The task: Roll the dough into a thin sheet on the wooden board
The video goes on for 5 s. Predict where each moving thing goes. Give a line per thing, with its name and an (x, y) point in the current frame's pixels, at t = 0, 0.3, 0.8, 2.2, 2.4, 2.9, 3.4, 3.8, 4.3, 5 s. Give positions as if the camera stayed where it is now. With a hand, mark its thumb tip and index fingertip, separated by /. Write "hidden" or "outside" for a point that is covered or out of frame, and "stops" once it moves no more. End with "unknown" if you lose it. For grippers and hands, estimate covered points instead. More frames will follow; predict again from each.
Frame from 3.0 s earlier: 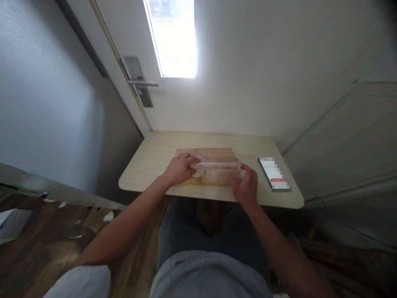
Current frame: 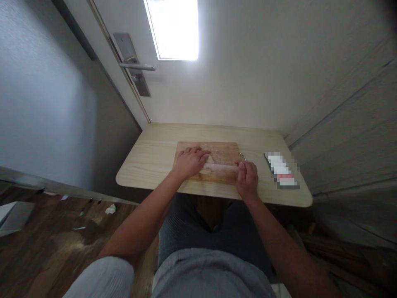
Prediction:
wooden rolling pin: (216, 167) (216, 166) (217, 164) (217, 159) (217, 159) (217, 156) (217, 155) (217, 155) (217, 156) (215, 159)
left hand: (207, 156)/(209, 152) (207, 154)/(207, 154) (208, 151)/(204, 157) (206, 142)/(204, 144) (205, 141)/(203, 143) (204, 138)/(202, 141) (203, 135)/(201, 138) (203, 133)/(201, 136) (204, 137)/(202, 139) (204, 143)/(203, 141)
right hand: (242, 165)/(235, 166) (241, 162)/(236, 162) (241, 159)/(237, 157) (237, 149)/(237, 150) (237, 148)/(237, 152) (237, 145)/(238, 151) (236, 143)/(237, 147) (235, 142)/(237, 147) (237, 145)/(237, 148) (234, 148)/(232, 153)

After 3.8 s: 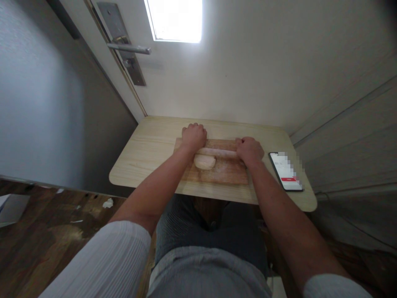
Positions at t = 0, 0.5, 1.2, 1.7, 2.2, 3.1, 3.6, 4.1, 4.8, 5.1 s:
wooden rolling pin: (218, 153) (218, 154) (216, 158) (217, 160) (217, 164) (217, 171) (217, 174) (216, 173) (217, 164) (217, 161)
left hand: (204, 129)/(201, 132) (205, 133)/(202, 136) (204, 140)/(203, 138) (206, 144)/(205, 139) (207, 148)/(206, 141) (209, 160)/(210, 151) (209, 165)/(208, 154) (208, 165)/(208, 154) (209, 151)/(209, 143) (211, 147)/(210, 139)
right hand: (238, 140)/(240, 145) (240, 143)/(239, 146) (237, 147)/(235, 151) (238, 153)/(235, 157) (238, 159)/(236, 163) (239, 173)/(234, 169) (239, 179)/(234, 173) (232, 178)/(234, 171) (232, 163)/(233, 160) (232, 157)/(233, 154)

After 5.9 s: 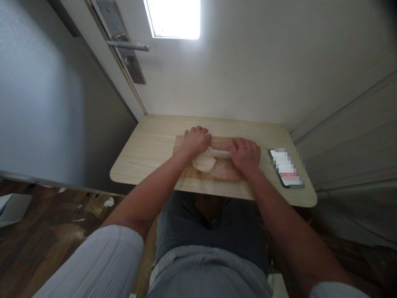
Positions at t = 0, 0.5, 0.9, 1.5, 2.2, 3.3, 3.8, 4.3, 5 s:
wooden rolling pin: (217, 153) (217, 151) (217, 149) (217, 150) (216, 152) (217, 159) (217, 165) (219, 166) (223, 152)
left hand: (209, 135)/(207, 134) (208, 131)/(205, 133) (208, 126)/(205, 129) (208, 126)/(205, 130) (209, 132)/(205, 136) (208, 149)/(205, 143) (208, 154)/(206, 147) (209, 154)/(208, 146) (210, 166)/(200, 145)
right hand: (233, 145)/(233, 141) (232, 142)/(234, 137) (231, 140)/(233, 135) (231, 141)/(233, 136) (232, 145)/(233, 141) (231, 161)/(233, 159) (228, 171)/(234, 163) (231, 173)/(232, 166) (234, 165)/(236, 166)

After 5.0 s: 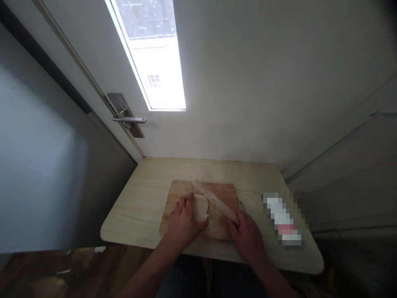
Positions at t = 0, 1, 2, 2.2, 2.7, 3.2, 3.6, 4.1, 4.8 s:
wooden rolling pin: (216, 201) (222, 195) (215, 199) (214, 199) (212, 198) (214, 202) (219, 214) (217, 206) (218, 201)
piece of pale dough: (200, 209) (209, 212) stops
left hand: (203, 220)/(193, 195) (203, 210)/(207, 201) (203, 185)/(204, 180) (203, 184)/(204, 180) (203, 183)/(204, 179) (205, 190)/(204, 189) (208, 195)/(210, 192) (208, 190)/(210, 185) (208, 183)/(210, 180)
right hand: (228, 218)/(230, 217) (231, 215)/(234, 212) (229, 204)/(228, 197) (224, 203)/(224, 196) (224, 197)/(224, 189) (227, 210)/(227, 204) (231, 224)/(233, 218) (231, 208)/(234, 198) (231, 196)/(235, 190)

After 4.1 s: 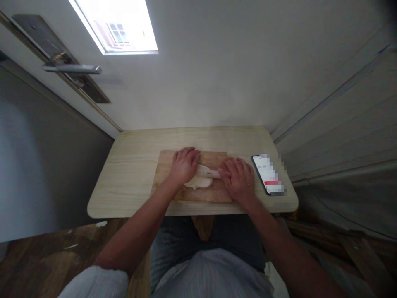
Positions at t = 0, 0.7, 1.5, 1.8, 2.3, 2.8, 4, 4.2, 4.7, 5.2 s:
wooden rolling pin: (208, 172) (208, 167) (208, 181) (208, 185) (213, 171) (208, 174) (203, 181) (203, 182) (200, 186) (198, 190)
left hand: (197, 158)/(199, 154) (196, 152)/(199, 149) (196, 175)/(198, 162) (195, 180)/(196, 167) (189, 190)/(186, 177) (190, 192)/(186, 183) (199, 158)/(200, 152) (198, 159)/(199, 154) (193, 164)/(195, 156) (187, 171)/(190, 162)
right hand: (221, 171)/(224, 162) (221, 161)/(224, 155) (220, 189)/(223, 175) (223, 190)/(224, 181) (222, 185)/(225, 180) (217, 185)/(219, 181) (215, 186)/(219, 191) (214, 189)/(217, 192) (211, 196)/(213, 192) (209, 204)/(211, 192)

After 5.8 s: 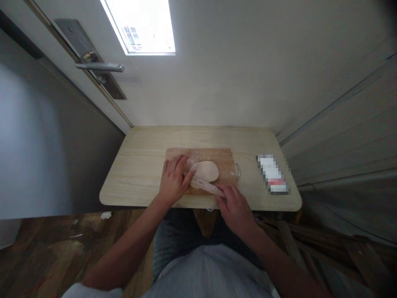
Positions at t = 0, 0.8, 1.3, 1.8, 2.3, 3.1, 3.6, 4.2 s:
wooden rolling pin: (206, 185) (212, 170) (213, 168) (214, 167) (212, 166) (211, 171) (210, 175) (210, 179)
left hand: (193, 172)/(189, 157) (190, 177)/(187, 164) (190, 172)/(180, 157) (199, 145)/(200, 141) (202, 147)/(204, 142) (204, 154)/(204, 149) (201, 161)/(202, 153) (199, 169)/(200, 160)
right hand: (220, 196)/(216, 188) (229, 182)/(226, 176) (229, 180)/(226, 173) (227, 174)/(226, 165) (228, 162)/(230, 154) (225, 172)/(227, 163) (223, 182)/(228, 169) (222, 193)/(227, 176)

